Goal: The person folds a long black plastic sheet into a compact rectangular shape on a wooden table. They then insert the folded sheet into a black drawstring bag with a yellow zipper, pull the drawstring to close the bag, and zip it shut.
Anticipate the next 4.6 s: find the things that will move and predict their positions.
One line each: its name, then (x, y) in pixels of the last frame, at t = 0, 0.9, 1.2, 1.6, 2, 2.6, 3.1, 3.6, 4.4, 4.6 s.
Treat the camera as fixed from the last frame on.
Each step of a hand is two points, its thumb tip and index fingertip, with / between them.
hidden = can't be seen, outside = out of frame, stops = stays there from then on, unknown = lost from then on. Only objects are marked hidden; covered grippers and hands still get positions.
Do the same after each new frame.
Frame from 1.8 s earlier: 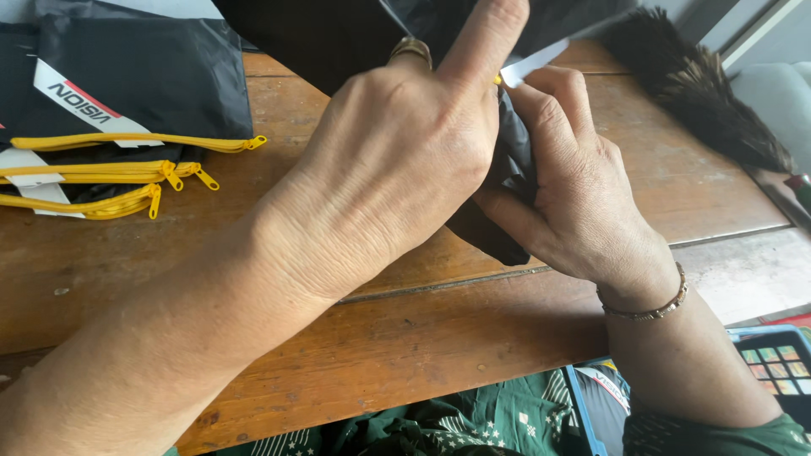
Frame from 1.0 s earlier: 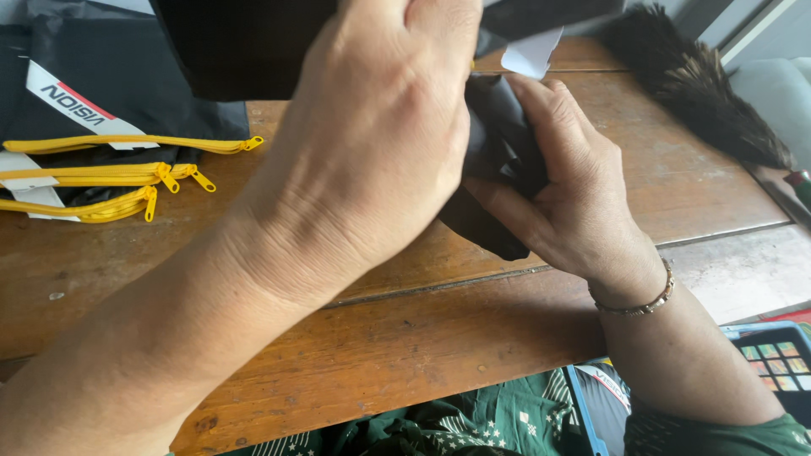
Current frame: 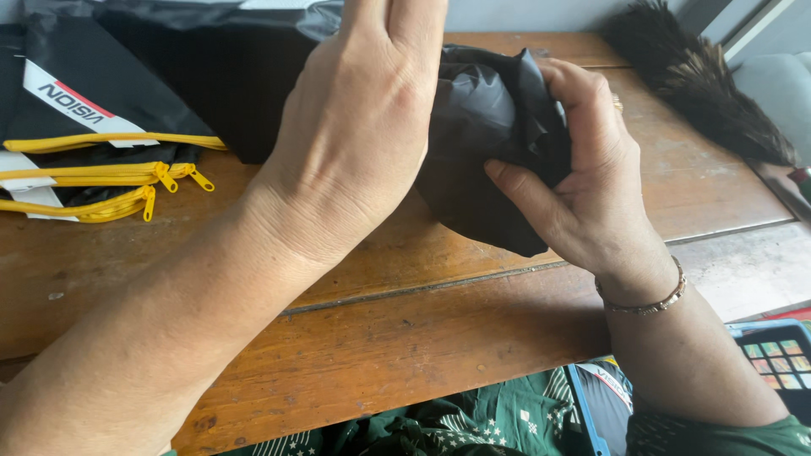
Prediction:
black pouch with yellow zipper: (247, 63) (238, 60) (261, 55) (276, 60) (313, 56) (362, 60) (411, 53) (462, 47) (549, 41) (551, 29)
folded black plastic sheet: (488, 149) (484, 160) (487, 172) (488, 185) (503, 199) (541, 197) (546, 172) (548, 158) (537, 174) (515, 166)
left hand: (381, 69)/(428, 16) (393, 80)/(400, 39) (470, 71)/(449, 55) (488, 113)/(465, 99) (465, 112)/(475, 127) (511, 143)/(505, 169) (506, 133)/(504, 160) (504, 138)/(500, 177) (502, 161)/(469, 137) (415, 15)/(385, 13)
right hand: (496, 168)/(538, 75) (497, 149)/(517, 115) (485, 157)/(492, 116) (486, 176)/(472, 155) (508, 175)/(498, 177) (510, 155)/(506, 129) (536, 149)/(516, 114) (540, 140)/(547, 114) (571, 99)/(671, 53) (597, 91)/(658, 42)

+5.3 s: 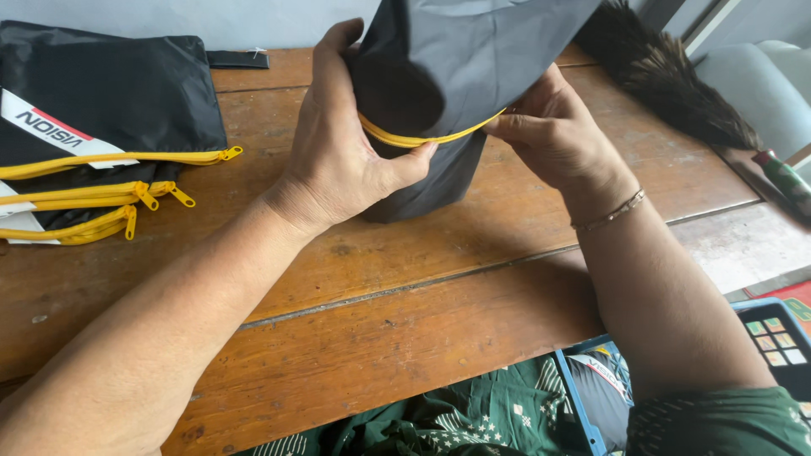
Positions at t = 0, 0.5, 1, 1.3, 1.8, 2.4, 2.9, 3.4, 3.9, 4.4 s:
black pouch with yellow zipper: (456, 57) (451, 62) (439, 77) (446, 84) (464, 82) (456, 101) (443, 105) (443, 109) (410, 85) (393, 92)
folded black plastic sheet: (428, 177) (446, 179) (443, 195) (450, 203) (459, 202) (456, 214) (445, 201) (436, 176) (427, 149) (411, 154)
left hand: (435, 145)/(359, 31) (438, 162)/(390, 91) (438, 165)/(386, 121) (438, 220)/(399, 147) (438, 222)/(402, 136) (440, 222)/(406, 147) (418, 208)/(379, 143) (412, 213)/(381, 130) (400, 138)/(366, 132) (398, 181)/(357, 85)
right hand: (489, 133)/(491, 67) (518, 126)/(498, 106) (494, 129)/(472, 116) (495, 157)/(466, 138) (511, 171)/(485, 134) (486, 198)/(456, 159) (471, 196)/(452, 154) (470, 202)/(453, 148) (476, 106)/(456, 152) (445, 184)/(468, 74)

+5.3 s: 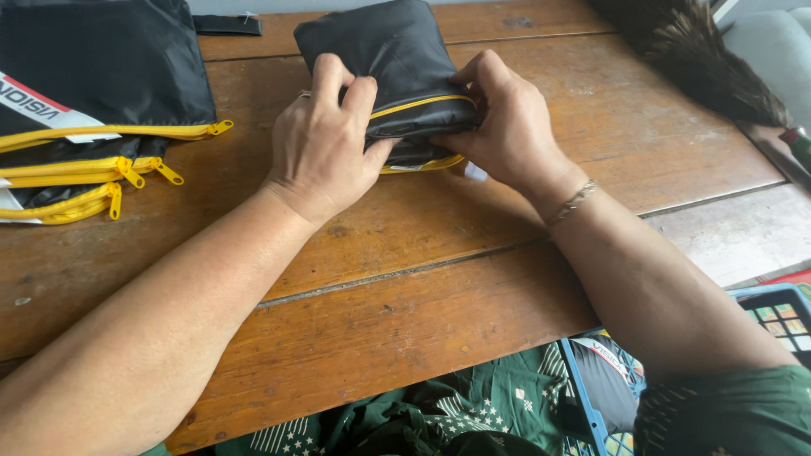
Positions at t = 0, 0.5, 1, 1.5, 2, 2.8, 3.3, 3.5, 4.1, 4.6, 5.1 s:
black pouch with yellow zipper: (387, 73) (383, 74) (396, 78) (399, 74) (405, 71) (475, 124) (500, 267) (551, 276) (492, 299) (464, 333) (439, 327)
folded black plastic sheet: (418, 130) (425, 140) (428, 130) (430, 145) (433, 137) (484, 144) (507, 256) (553, 262) (493, 266) (480, 294) (440, 297)
left hand: (391, 149)/(365, 104) (397, 142)/(404, 94) (402, 152)/(403, 76) (381, 145)/(414, 107) (384, 110)/(392, 110) (443, 208)/(464, 59) (454, 364)/(485, 156) (510, 360)/(501, 257) (442, 364)/(431, 327) (458, 387)/(395, 429) (459, 433)/(365, 260)
right hand: (438, 152)/(459, 92) (438, 132)/(448, 104) (465, 118)/(466, 68) (479, 131)/(480, 119) (485, 110)/(481, 97) (508, 103)/(533, 65) (669, 381)/(650, 236) (627, 376)/(598, 315) (552, 360)/(567, 314) (517, 390)/(521, 365) (508, 419)/(515, 354)

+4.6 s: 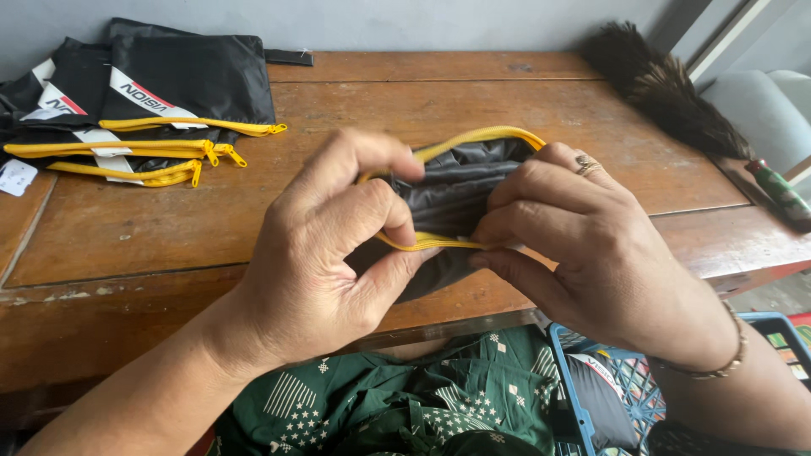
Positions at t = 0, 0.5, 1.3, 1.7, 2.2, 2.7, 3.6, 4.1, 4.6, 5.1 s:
black pouch with yellow zipper: (444, 215) (430, 216) (429, 208) (438, 204) (452, 186) (447, 190) (422, 202) (406, 226) (401, 229) (393, 212)
folded black plastic sheet: (454, 190) (431, 196) hidden hidden (466, 157) (451, 159) (416, 166) hidden hidden hidden
left hand: (438, 243)/(398, 255) (439, 298)/(387, 177) (470, 257)/(415, 173) (464, 232)/(410, 142) (450, 238)/(419, 167) (433, 217)/(423, 189) (389, 244)/(375, 242) (376, 234)/(358, 248) (356, 238)/(345, 255) (338, 231)/(333, 241)
right hand: (476, 260)/(481, 251) (468, 270)/(473, 229) (410, 272)/(402, 243) (385, 231)/(404, 224) (409, 244)/(405, 206) (387, 235)/(400, 210) (378, 219)/(393, 225) (382, 184)/(399, 193) (372, 187)/(390, 198) (418, 153)/(435, 161)

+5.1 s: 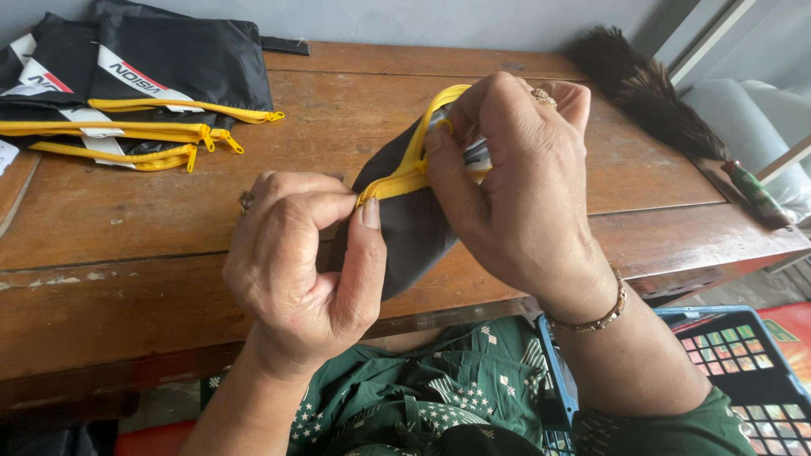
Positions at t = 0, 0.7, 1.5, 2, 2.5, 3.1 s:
black pouch with yellow zipper: (418, 196) (422, 180) (353, 195) (327, 196) (326, 197) (329, 203)
left hand: (367, 212)/(359, 223) (431, 224)/(388, 136) (346, 222)/(336, 153) (328, 208)/(325, 173) (359, 221)/(281, 152) (393, 209)/(303, 181)
right hand: (442, 139)/(459, 148) (427, 165)/(444, 174) (397, 216)/(389, 159) (351, 185)/(326, 160) (326, 152)/(331, 158) (334, 165)/(355, 176)

